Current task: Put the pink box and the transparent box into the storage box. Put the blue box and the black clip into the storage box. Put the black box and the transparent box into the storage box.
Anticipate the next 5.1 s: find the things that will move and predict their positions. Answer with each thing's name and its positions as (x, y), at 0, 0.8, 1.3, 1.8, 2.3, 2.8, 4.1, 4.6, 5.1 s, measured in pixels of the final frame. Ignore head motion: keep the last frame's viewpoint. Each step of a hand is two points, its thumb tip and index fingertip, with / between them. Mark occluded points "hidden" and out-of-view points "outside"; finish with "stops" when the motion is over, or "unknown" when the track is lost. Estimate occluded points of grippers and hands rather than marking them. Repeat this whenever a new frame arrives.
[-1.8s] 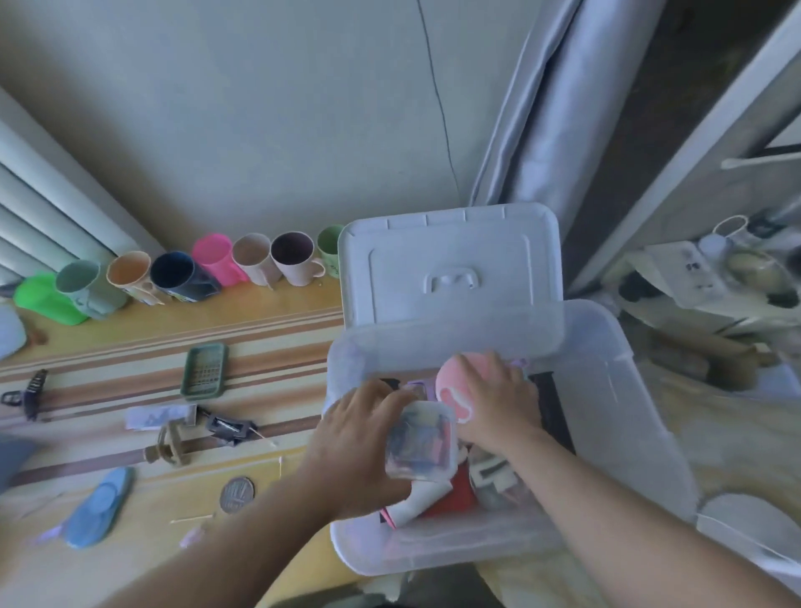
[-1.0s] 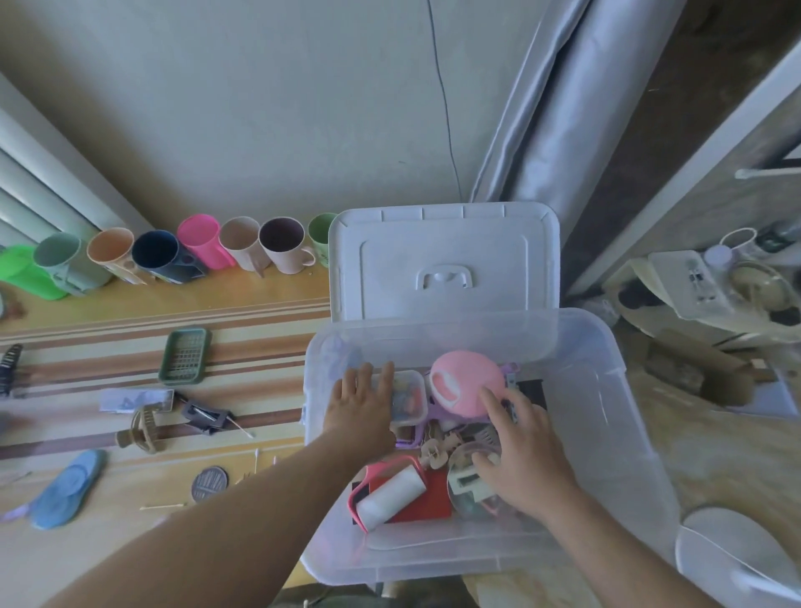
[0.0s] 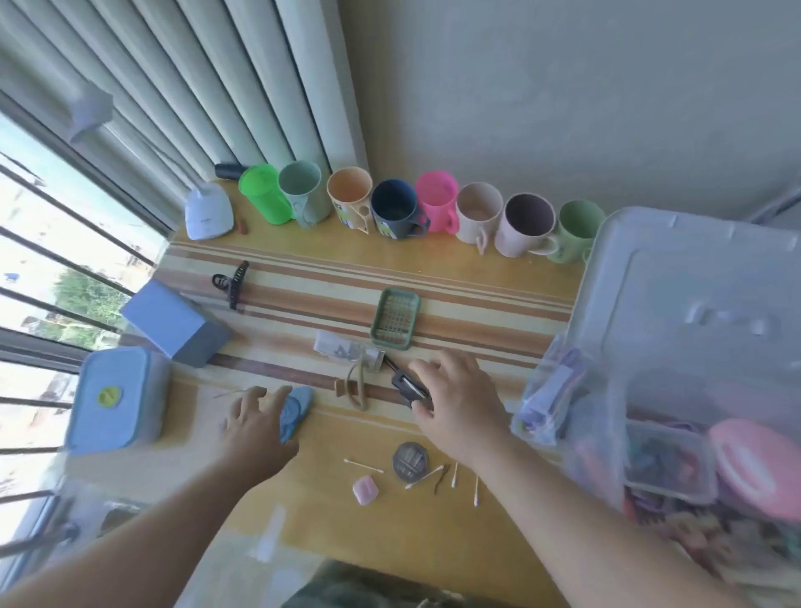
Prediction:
light blue oval case: (295, 409) (287, 394) (467, 404) (695, 536) (673, 523) (680, 553) outside stops
black rectangular clip: (411, 387) (442, 401) (641, 438) (701, 508) (757, 573) hidden hidden hidden hidden
left hand: (295, 445)/(285, 388) (290, 422)/(277, 383) (478, 452)/(473, 382) (722, 607)/(728, 531) (701, 593)/(719, 514) outside (547, 471)/(550, 419) (294, 470)/(306, 446) (337, 385)/(347, 327)
right hand: (419, 402)/(416, 370) (429, 414)/(441, 395) (637, 472)/(647, 443) (725, 560)/(721, 506) (762, 595)/(750, 515) outside/(733, 543) (703, 491)/(699, 453) (405, 465)/(415, 432) (407, 515)/(415, 473)

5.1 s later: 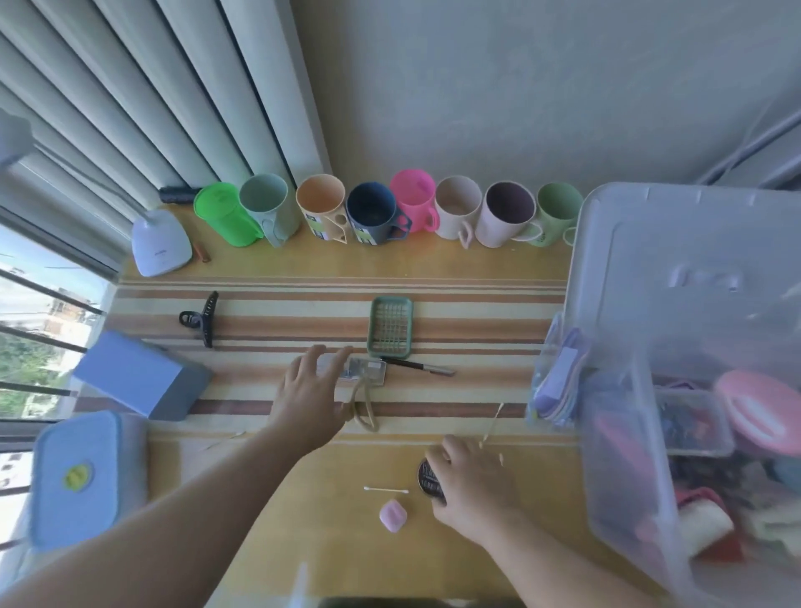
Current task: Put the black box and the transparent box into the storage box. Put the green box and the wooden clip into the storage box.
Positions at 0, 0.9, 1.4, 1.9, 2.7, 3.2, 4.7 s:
round black needle box: (432, 478) (689, 398) outside outside hidden hidden hidden
flat transparent case: (355, 369) (401, 351) (752, 457) (757, 487) outside stops
green soap dish: (390, 326) (390, 326) (390, 326) (390, 326) (390, 326) (390, 326) (372, 387)
wooden-colored claw clip: (360, 405) (360, 405) (360, 405) (360, 405) (360, 405) (360, 405) (324, 443)
left hand: (344, 410)/(345, 346) (414, 396)/(394, 383) outside/(742, 458) (789, 520)/(749, 479) (624, 452)/(591, 411) (379, 467)/(375, 398) (332, 447)/(320, 431)
right hand: (443, 531)/(443, 486) (695, 432)/(705, 378) outside outside outside/(798, 463) (659, 439)/(644, 408) (384, 418)/(388, 359)

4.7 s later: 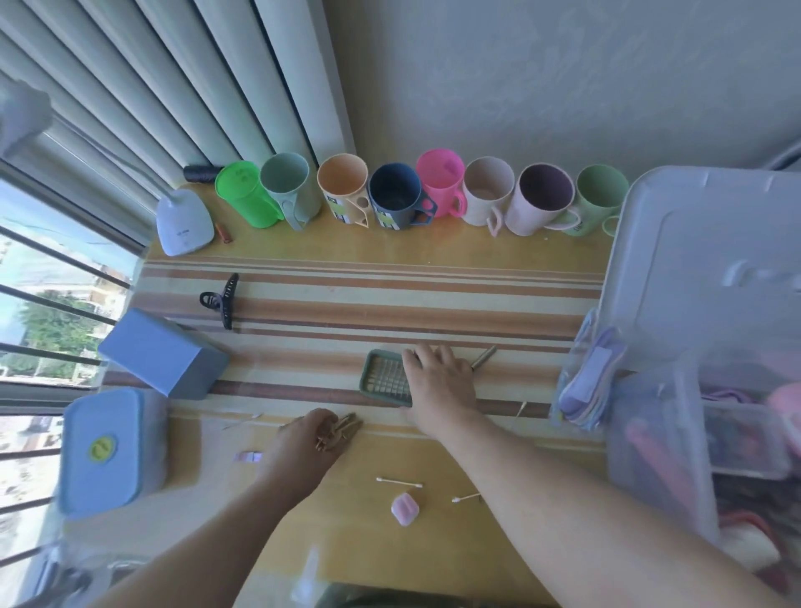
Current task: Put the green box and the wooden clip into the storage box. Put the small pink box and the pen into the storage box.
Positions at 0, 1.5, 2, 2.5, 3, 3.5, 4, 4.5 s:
green soap dish: (389, 377) outside outside stops
wooden-colored claw clip: (338, 431) (769, 520) (787, 510) outside stops
small pink box: (404, 508) (404, 508) (404, 508) (404, 508) (404, 508) (330, 452) (430, 395) (680, 445)
black and silver pen: (482, 359) (482, 359) (482, 359) (482, 359) (482, 359) (463, 395) (552, 368) (718, 450)
left hand: (345, 437)/(334, 419) outside outside (638, 503)/(612, 456) (415, 530)/(423, 486) (340, 467)/(346, 442) (434, 419)/(445, 384) (711, 477)/(711, 428)
right hand: (400, 410)/(407, 350) outside outside (749, 534)/(724, 481) (500, 446)/(481, 405) (487, 390)/(474, 383) (554, 394)/(562, 398) (700, 452)/(722, 477)

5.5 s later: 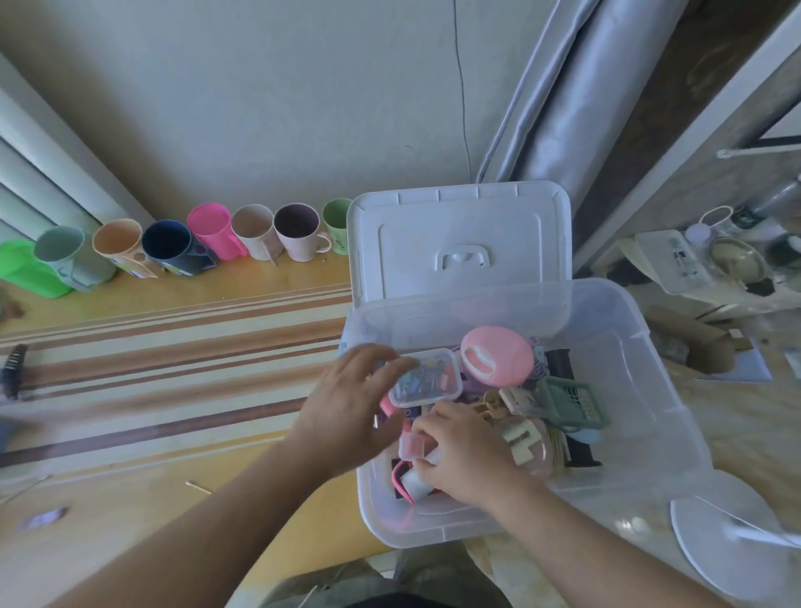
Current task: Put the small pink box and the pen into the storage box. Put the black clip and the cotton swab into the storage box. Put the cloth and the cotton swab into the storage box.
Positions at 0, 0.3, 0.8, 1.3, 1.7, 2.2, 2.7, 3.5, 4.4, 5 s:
small pink box: (412, 445) (388, 446) hidden hidden hidden hidden hidden hidden hidden hidden
black claw clip: (12, 372) (12, 372) (12, 372) (96, 413) (164, 446) (175, 467) (338, 384) (402, 493) hidden hidden
cotton swab: (198, 486) (198, 486) (198, 486) (198, 486) (198, 486) (240, 476) (423, 416) hidden hidden hidden
packet of folded cloth: (345, 354) (345, 354) (345, 354) (345, 354) (345, 354) (345, 354) (345, 354) (345, 354) (341, 343) (249, 384)
left hand: (402, 412)/(410, 361) (276, 430)/(275, 389) (125, 445)/(121, 402) (7, 379)/(19, 342) (133, 462)/(159, 408) (162, 474)/(167, 457) (321, 394)/(335, 373) (443, 446)/(437, 421) (114, 439)/(124, 413) (114, 481)/(129, 457)
right hand: (412, 456)/(415, 437) (408, 449)/(406, 435) (267, 387)/(258, 366) (210, 505)/(225, 456) (202, 515)/(225, 483) (252, 489)/(257, 489) (443, 441)/(443, 445) (472, 441)/(471, 398) (313, 383)/(344, 346) (285, 408)/(276, 405)

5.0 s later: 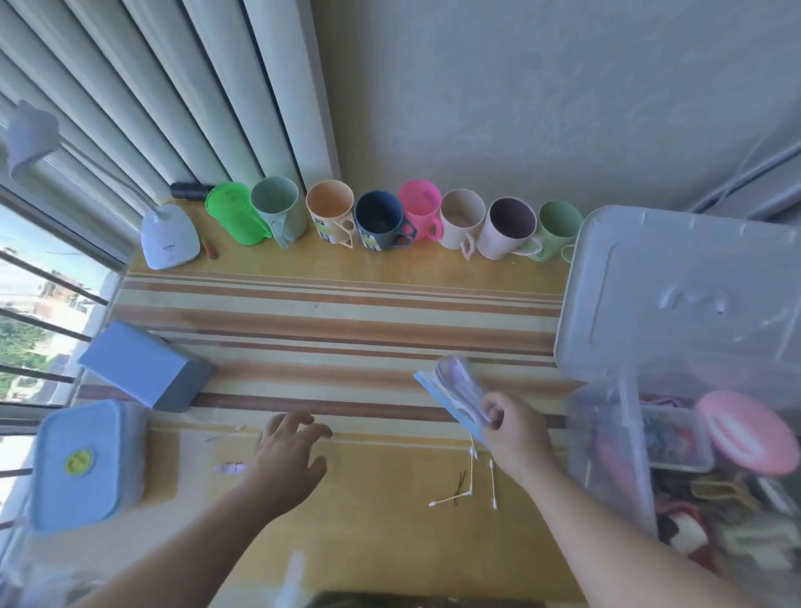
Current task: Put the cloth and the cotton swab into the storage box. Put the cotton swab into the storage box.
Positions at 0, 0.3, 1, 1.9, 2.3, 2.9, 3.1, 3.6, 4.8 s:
packet of folded cloth: (456, 394) (470, 401) (459, 422) (736, 471) (701, 460) (693, 460) stops
small purple clip: (232, 468) (232, 468) hidden (637, 448) (662, 506) (691, 577) stops
bunch of cotton swabs: (469, 483) (469, 483) (469, 483) (469, 483) (469, 483) (469, 483) (469, 483) (469, 483) (481, 502)
left hand: (321, 460)/(329, 437) (315, 488)/(325, 466) (316, 471)/(299, 482) (655, 469)/(657, 464) (760, 541)/(744, 539) (786, 577)/(787, 564) (621, 490)/(642, 477) (378, 498)/(407, 489) (449, 445)/(464, 441)
right hand: (487, 428)/(487, 425) (510, 437)/(502, 429) (476, 458)/(492, 408) (773, 524)/(753, 471) (730, 510)/(737, 443) outside/(799, 511) (745, 528)/(727, 493) (487, 511)/(490, 497) (501, 535)/(510, 535)

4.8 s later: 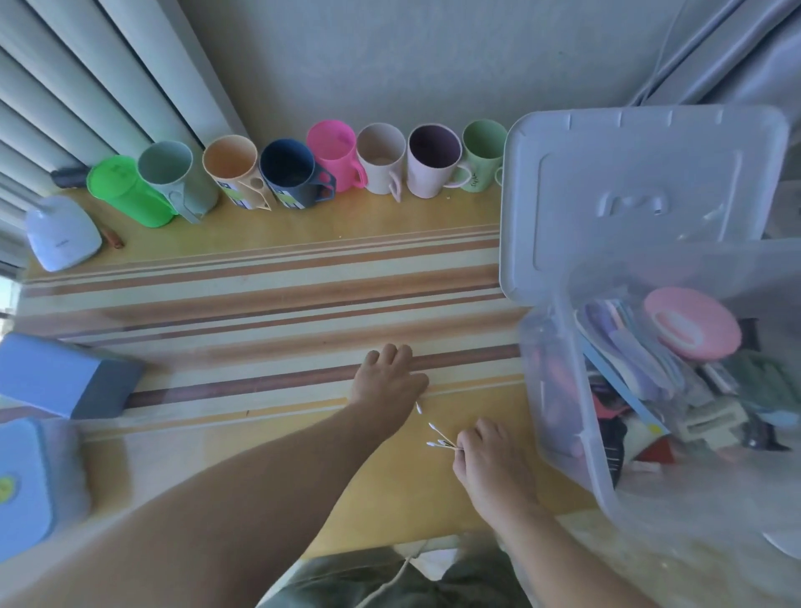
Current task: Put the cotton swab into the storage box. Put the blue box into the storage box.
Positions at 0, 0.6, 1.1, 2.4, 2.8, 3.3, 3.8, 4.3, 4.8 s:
bunch of cotton swabs: (442, 440) (409, 444) (424, 413) hidden hidden hidden hidden hidden outside
blue rectangular box: (65, 377) (65, 377) (65, 377) (65, 377) (65, 377) (107, 369) (250, 372) (630, 323) outside
left hand: (402, 392)/(417, 385) (316, 451)/(316, 439) (361, 430)/(354, 433) (418, 367)/(390, 305) (54, 449)/(17, 399) (63, 400)/(50, 329) (188, 416)/(191, 336) (625, 415)/(610, 266) outside
right hand: (466, 467)/(472, 465) (426, 456)/(433, 461) (446, 426)/(450, 430) (572, 377)/(560, 310) (245, 403)/(216, 355) (142, 413)/(120, 357) (270, 404)/(259, 317) (696, 375)/outside outside

